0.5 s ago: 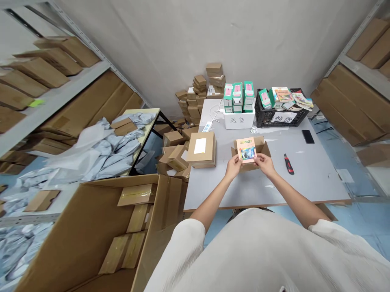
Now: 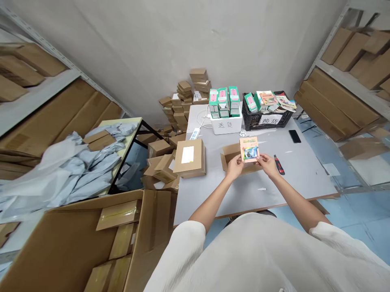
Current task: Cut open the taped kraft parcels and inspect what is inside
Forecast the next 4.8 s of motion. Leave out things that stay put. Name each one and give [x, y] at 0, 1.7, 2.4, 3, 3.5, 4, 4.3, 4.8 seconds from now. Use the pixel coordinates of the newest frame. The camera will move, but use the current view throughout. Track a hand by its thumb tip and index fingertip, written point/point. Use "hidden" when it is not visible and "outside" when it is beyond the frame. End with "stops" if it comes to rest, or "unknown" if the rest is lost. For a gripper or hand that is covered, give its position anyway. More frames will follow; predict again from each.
orange illustrated book: [249, 149] [266, 97] stops
open empty kraft box: [234, 156] [234, 156] [234, 156] [234, 156] [234, 156] [234, 156] [242, 159] [243, 153]
left hand: [245, 162]/[245, 155] [259, 110]/[257, 108] [261, 113]/[261, 110] [251, 129]/[252, 126] [230, 151]/[232, 147] [222, 165]/[219, 161] [229, 166]/[224, 162] [230, 162]/[227, 157]
right hand: [255, 157]/[255, 156] [271, 106]/[268, 107] [269, 112]/[267, 108] [266, 131]/[263, 130] [257, 148]/[255, 147] [257, 157]/[257, 155] [256, 160]/[256, 156] [257, 154]/[253, 150]

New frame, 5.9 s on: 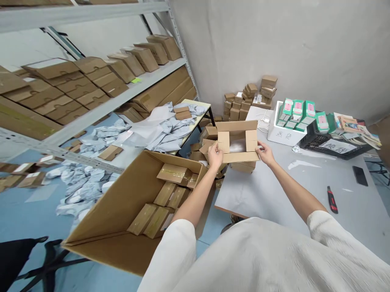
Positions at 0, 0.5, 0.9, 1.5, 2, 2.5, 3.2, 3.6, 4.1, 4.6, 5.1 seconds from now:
open empty kraft box: [238, 142] [218, 125] [219, 128] hidden hidden hidden hidden hidden hidden hidden hidden
taped kraft parcel with white label: [244, 166] [244, 166] [241, 153] [246, 153] [265, 161] [289, 172] [294, 173] [292, 171] [294, 173] [294, 174] [297, 165]
left hand: [219, 150]/[218, 141] [206, 138]/[201, 132] [215, 143]/[214, 140] [239, 159]/[238, 151] [254, 167]/[254, 160] [277, 179]/[276, 172] [279, 180]/[279, 176] [276, 177]/[275, 172] [276, 171]/[276, 160] [277, 165]/[272, 154] [276, 162]/[272, 155]
right hand: [255, 148]/[255, 141] [238, 137]/[240, 130] [245, 145]/[245, 142] [255, 162]/[254, 158] [272, 169]/[270, 166] [297, 179]/[293, 174] [301, 174]/[299, 167] [302, 169]/[300, 165] [306, 180]/[306, 184] [303, 169]/[303, 164] [312, 167]/[310, 164]

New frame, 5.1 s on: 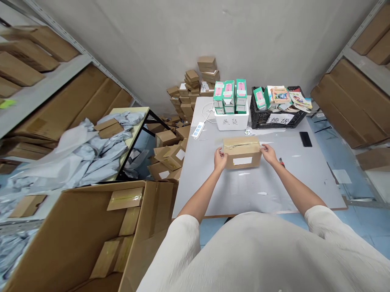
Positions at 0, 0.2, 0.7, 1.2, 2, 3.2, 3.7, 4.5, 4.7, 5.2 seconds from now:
taped kraft parcel with white label: [242, 152] [243, 153] [243, 155] [244, 155] [244, 158] [244, 157] [245, 162] [243, 163] stops
left hand: [226, 154]/[222, 148] [225, 159]/[222, 152] [226, 159]/[225, 154] [232, 153]/[224, 144] [225, 153]/[225, 155] [228, 153]/[223, 146] [232, 163]/[227, 153] [233, 169]/[231, 159] [233, 169]/[231, 160] [231, 169]/[228, 162]
right hand: [261, 149]/[261, 145] [261, 154]/[260, 151] [262, 155]/[260, 153] [255, 149]/[259, 141] [262, 150]/[261, 156] [260, 149]/[263, 144] [261, 157]/[261, 157] [265, 165]/[264, 163] [275, 167]/[274, 166] [281, 171]/[281, 170]

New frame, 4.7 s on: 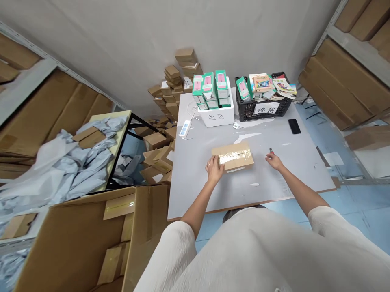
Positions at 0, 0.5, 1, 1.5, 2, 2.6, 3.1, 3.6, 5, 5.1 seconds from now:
red and black utility knife: [272, 153] [274, 156] [273, 155] [257, 140] [222, 157] [220, 158] [222, 157] [232, 155] [260, 150] [260, 150]
left hand: [222, 165]/[220, 156] [221, 165]/[218, 158] [221, 166]/[215, 157] [223, 166]/[220, 163] [223, 168]/[224, 161] [224, 168]/[225, 162] [223, 168]/[225, 162] [222, 168]/[223, 162] [245, 167]/[244, 155] [245, 167]/[244, 157]
right hand: [266, 158]/[265, 157] [273, 161]/[273, 160] [271, 162]/[273, 158] [258, 144]/[256, 142] [231, 155]/[231, 155] [230, 155]/[231, 155] [233, 154]/[233, 155] [244, 151]/[244, 153] [263, 149]/[262, 150] [263, 149]/[261, 150]

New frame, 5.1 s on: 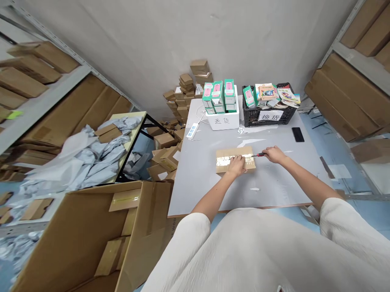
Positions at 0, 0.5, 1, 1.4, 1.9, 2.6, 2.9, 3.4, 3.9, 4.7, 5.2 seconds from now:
red and black utility knife: [261, 154] [260, 154] [259, 160] [259, 160] [257, 161] [259, 157] [257, 156] [258, 160] [262, 155] [236, 151] [243, 157]
left hand: [246, 170]/[246, 161] [245, 172]/[245, 161] [241, 172]/[241, 161] [241, 172]/[241, 159] [241, 172]/[242, 159] [241, 170]/[241, 156] [236, 157]/[239, 151] [238, 157]/[239, 147] [239, 158]/[239, 148] [228, 171]/[228, 164] [221, 160]/[226, 158]
right hand: [265, 154]/[263, 155] [263, 154]/[261, 155] [256, 162]/[259, 163] [256, 163]/[259, 164] [255, 163]/[258, 164] [256, 158]/[259, 159] [258, 157]/[256, 157] [258, 162]/[255, 157] [263, 158]/[261, 152] [238, 153]/[238, 153] [244, 160]/[245, 159]

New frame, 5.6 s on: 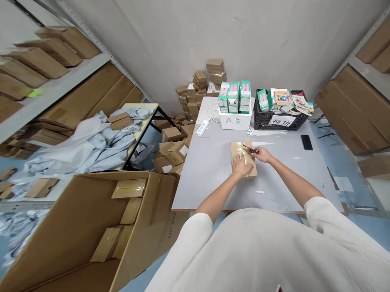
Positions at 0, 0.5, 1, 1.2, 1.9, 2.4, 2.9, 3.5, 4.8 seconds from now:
taped kraft parcel with white label: [243, 158] [238, 158] [233, 160] stops
red and black utility knife: [251, 150] [253, 150] [251, 158] [255, 157] [259, 157] [255, 157] [257, 158] [261, 162] [260, 163]
left hand: [252, 163]/[244, 155] [247, 175]/[244, 155] [232, 171]/[241, 157] [232, 171]/[240, 158] [243, 170]/[245, 160] [242, 171]/[245, 160] [242, 171]/[246, 160] [242, 171]/[246, 160] [241, 159]/[243, 148]
right hand: [252, 154]/[253, 153] [253, 154]/[254, 151] [251, 162]/[252, 161] [253, 160]/[253, 161] [261, 158]/[260, 159] [257, 158]/[257, 159] [259, 160]/[257, 160] [259, 165]/[261, 165] [260, 165]/[257, 161]

